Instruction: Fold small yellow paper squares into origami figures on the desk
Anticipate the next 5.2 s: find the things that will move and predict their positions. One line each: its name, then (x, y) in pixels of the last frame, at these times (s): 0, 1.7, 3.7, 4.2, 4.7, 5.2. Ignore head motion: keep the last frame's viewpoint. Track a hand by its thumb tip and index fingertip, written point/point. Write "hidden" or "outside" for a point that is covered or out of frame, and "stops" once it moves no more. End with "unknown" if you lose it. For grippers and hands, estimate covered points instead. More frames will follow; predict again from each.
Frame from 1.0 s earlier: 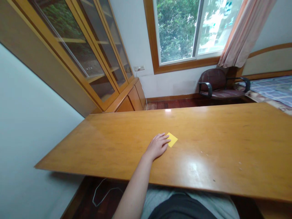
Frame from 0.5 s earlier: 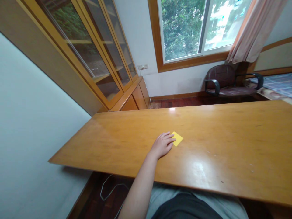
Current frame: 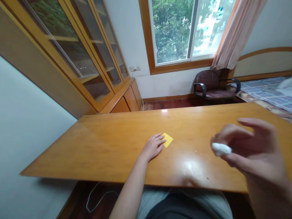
white wireless earbud: (222, 149) (190, 174) hidden hidden hidden hidden
left hand: (162, 145)/(167, 142) (174, 158)/(180, 157) (177, 152)/(181, 154) (174, 152)/(177, 153) (159, 143)/(161, 141) (161, 149)/(161, 139)
right hand: (225, 151)/(235, 122) (194, 183)/(177, 156) unknown

